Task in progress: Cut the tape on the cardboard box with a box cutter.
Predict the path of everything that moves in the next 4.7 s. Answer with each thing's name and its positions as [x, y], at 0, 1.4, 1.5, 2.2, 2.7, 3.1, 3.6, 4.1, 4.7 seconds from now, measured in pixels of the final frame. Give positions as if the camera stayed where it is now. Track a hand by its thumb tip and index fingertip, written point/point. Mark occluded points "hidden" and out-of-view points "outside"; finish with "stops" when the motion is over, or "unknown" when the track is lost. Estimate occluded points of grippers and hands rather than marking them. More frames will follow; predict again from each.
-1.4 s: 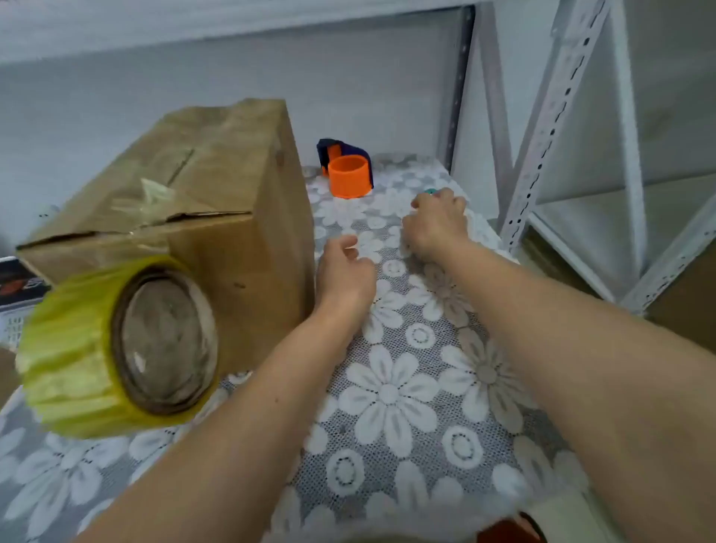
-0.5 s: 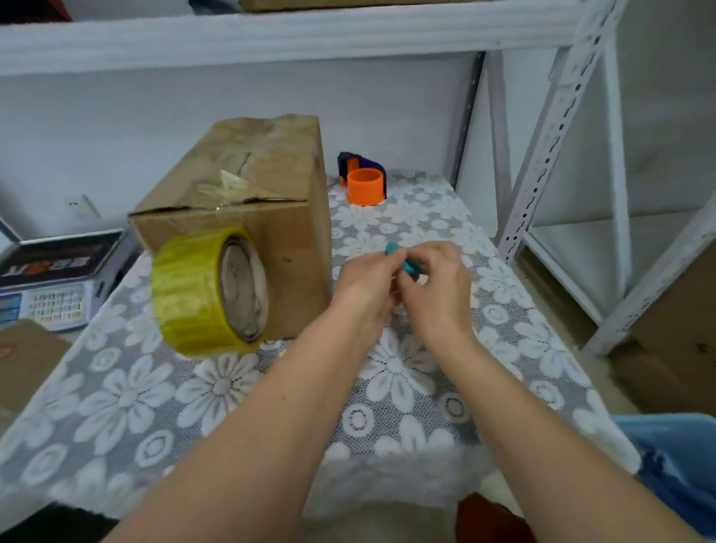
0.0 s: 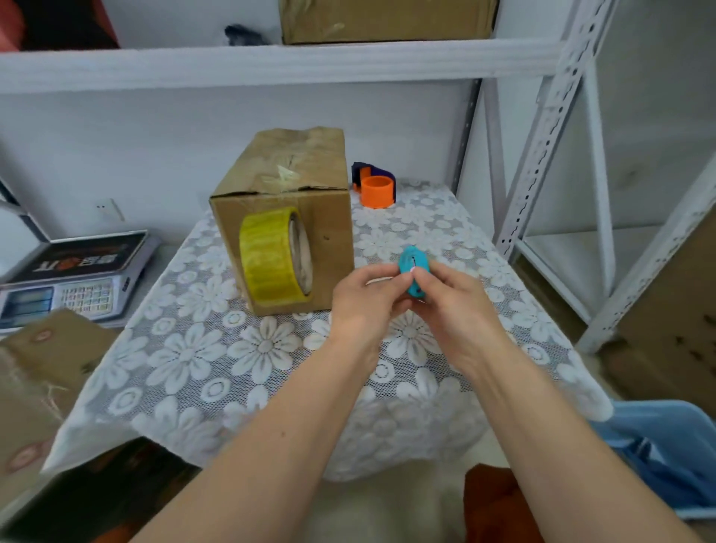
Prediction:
yellowish clear tape roll: [275, 257] [282, 258] [279, 257] [288, 261] [289, 260] [291, 261] [289, 260] [286, 254] [323, 301]
small teal box cutter: [414, 270] [288, 182] [286, 183] [280, 193] [282, 194] [273, 196] [296, 194] [331, 199] [368, 220]
left hand: [411, 275]/[403, 269] [269, 219]/[281, 221] [274, 225]/[286, 225] [266, 214]/[276, 220] [267, 214]/[276, 217] [268, 216]/[274, 218] [269, 214]/[269, 217] [265, 220]/[273, 216] [352, 270]/[312, 285]
right hand: [413, 271]/[397, 265] [268, 181]/[282, 184] [268, 184]/[282, 184] [261, 194]/[278, 199] [261, 193]/[265, 192] [255, 193]/[267, 196] [282, 194]/[297, 194] [328, 199]/[331, 192] [364, 212]/[356, 187]

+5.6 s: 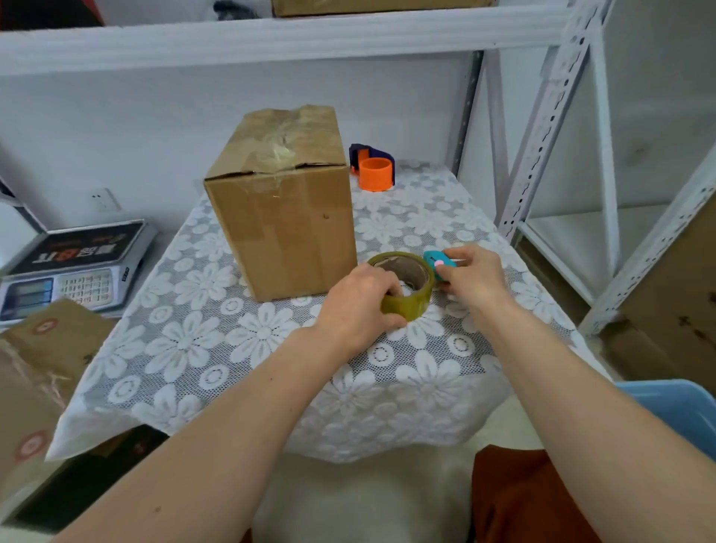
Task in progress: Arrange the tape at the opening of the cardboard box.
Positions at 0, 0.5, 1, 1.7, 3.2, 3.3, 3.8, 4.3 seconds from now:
yellowish clear tape roll: [399, 283] [395, 287] [379, 292] stops
left hand: [408, 318]/[401, 293] [411, 293]/[405, 297] [237, 210]/[229, 140] [219, 229]/[228, 166] [228, 231]/[235, 171] [227, 232]/[235, 172] [231, 228]/[236, 173] [244, 241]/[234, 166]
right hand: [436, 261]/[441, 251] [431, 249]/[432, 242] [316, 172]/[323, 144] [265, 166]/[292, 139] [275, 182]/[290, 152] [281, 187]/[289, 151] [292, 184]/[301, 151] [321, 203]/[315, 153]

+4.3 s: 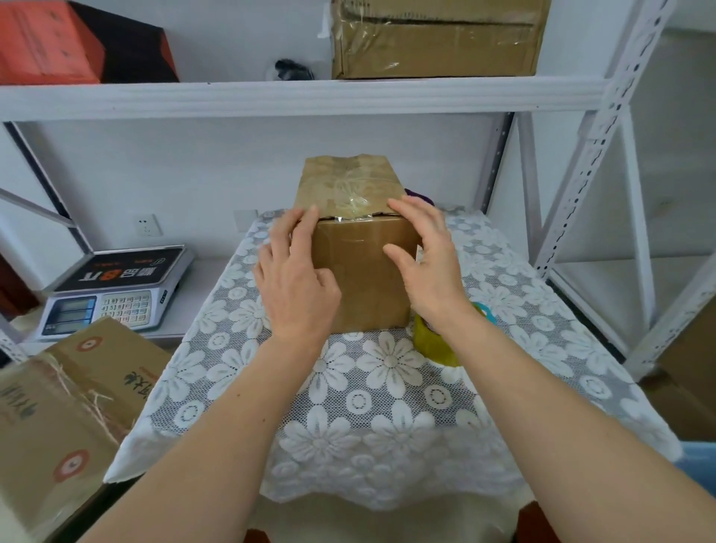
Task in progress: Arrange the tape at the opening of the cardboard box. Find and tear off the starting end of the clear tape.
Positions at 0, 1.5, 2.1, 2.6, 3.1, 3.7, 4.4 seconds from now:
yellowish clear tape roll: [446, 334] [446, 310] [399, 315] [402, 322] [401, 333] [400, 318] [415, 313]
left hand: [315, 277]/[314, 209] [470, 352]/[427, 279] [412, 323]/[377, 281] [408, 320]/[381, 286] [418, 347]/[386, 289] [387, 305]/[385, 297] [429, 347]/[389, 278]
right hand: [388, 245]/[388, 201] [456, 302]/[433, 317] [407, 297]/[384, 311] [405, 302]/[384, 322] [411, 311]/[402, 330] [407, 342]/[400, 310] [425, 303]/[436, 323]

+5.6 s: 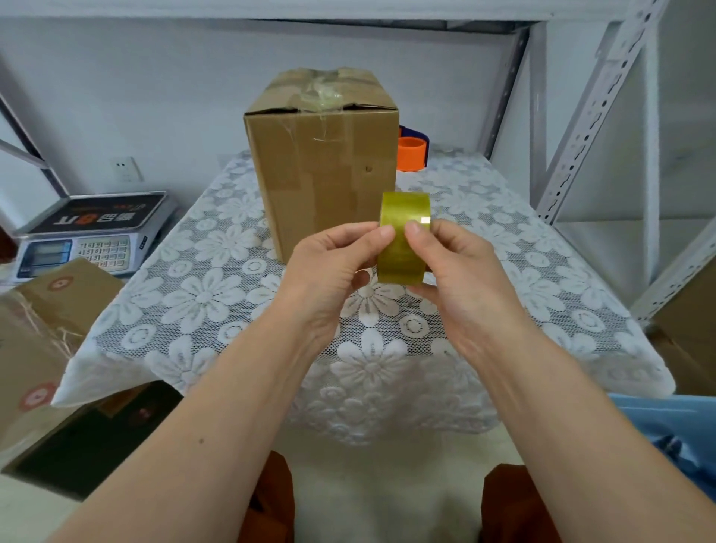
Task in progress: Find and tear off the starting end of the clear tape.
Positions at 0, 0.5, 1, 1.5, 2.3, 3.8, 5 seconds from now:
yellowish clear tape roll: [403, 237] [382, 240] [411, 239] [385, 234] [402, 243] [377, 247] [366, 255]
left hand: [396, 234]/[393, 234] [375, 226]/[382, 224] [410, 264]/[411, 240] [384, 227]/[380, 232] [404, 276]/[411, 246] [390, 235]/[384, 235] [392, 288]/[368, 265]
right hand: [403, 224]/[393, 241] [385, 249]/[381, 251] [422, 206]/[396, 242] [390, 244]/[380, 245] [407, 220]/[404, 253] [375, 268]/[370, 263] [403, 249]/[399, 237]

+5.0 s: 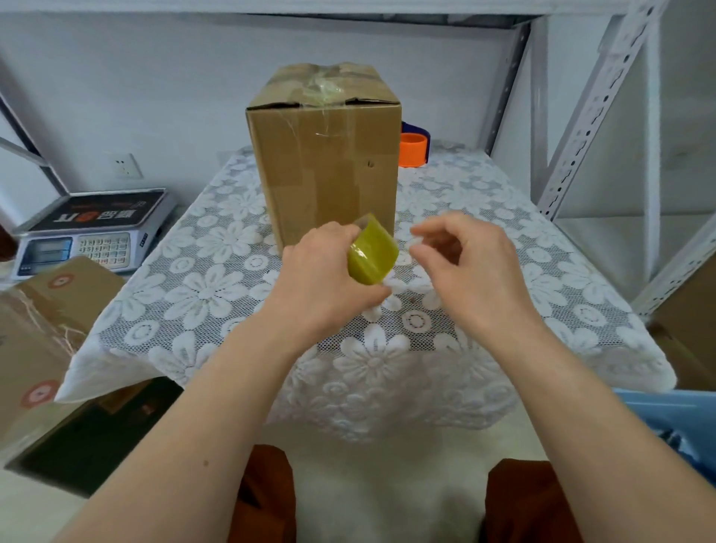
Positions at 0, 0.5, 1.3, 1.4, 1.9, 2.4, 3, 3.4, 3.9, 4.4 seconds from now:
yellowish clear tape roll: [369, 251] [402, 252] [394, 252] [392, 252] [392, 249] [397, 245] [415, 243] [409, 233] [418, 248] [418, 238]
left hand: [395, 283]/[371, 260] [384, 248]/[335, 218] [390, 232]/[390, 234] [386, 232]/[388, 235] [387, 233]/[389, 232] [413, 247]/[406, 248] [419, 246]/[417, 243] [432, 259]/[431, 241] [437, 255]/[438, 252] [441, 265]/[434, 253]
right hand: [406, 244]/[402, 232] [397, 233]/[409, 245] [405, 219]/[395, 237] [404, 225]/[392, 238] [406, 225]/[393, 235] [424, 248]/[413, 235] [429, 212]/[401, 222] [428, 210]/[409, 218] [433, 216]/[444, 240] [430, 216]/[429, 237]

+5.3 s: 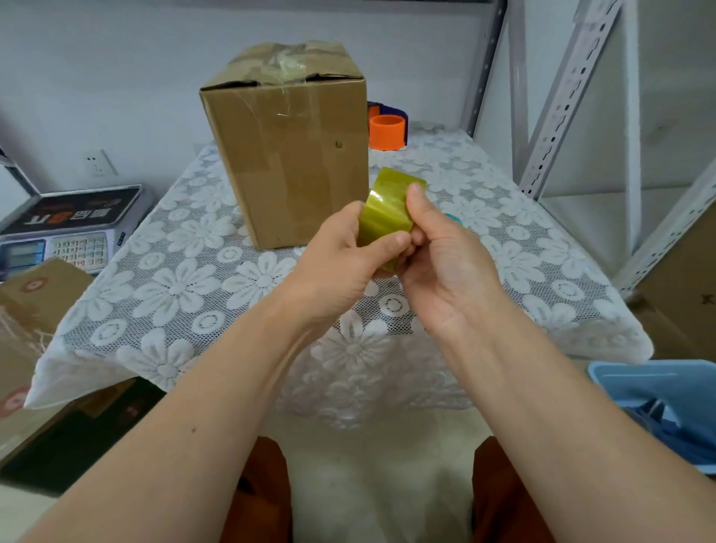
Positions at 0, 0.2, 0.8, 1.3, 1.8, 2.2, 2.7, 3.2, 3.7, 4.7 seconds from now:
left hand: [410, 237]/[402, 230] [408, 240]/[402, 232] [422, 225]/[415, 230] [409, 237]/[410, 231] [403, 234]/[402, 237] [397, 240]/[408, 232] [396, 226]/[404, 214] [400, 227]/[402, 213] [398, 229]/[404, 211] [393, 227]/[404, 219]
right hand: [407, 188]/[411, 217] [410, 188]/[423, 223] [411, 181]/[411, 205] [409, 183]/[423, 215] [402, 192]/[415, 222] [410, 186]/[426, 221] [409, 180]/[429, 219] [411, 178]/[419, 221] [415, 182]/[432, 220] [411, 187]/[426, 221]

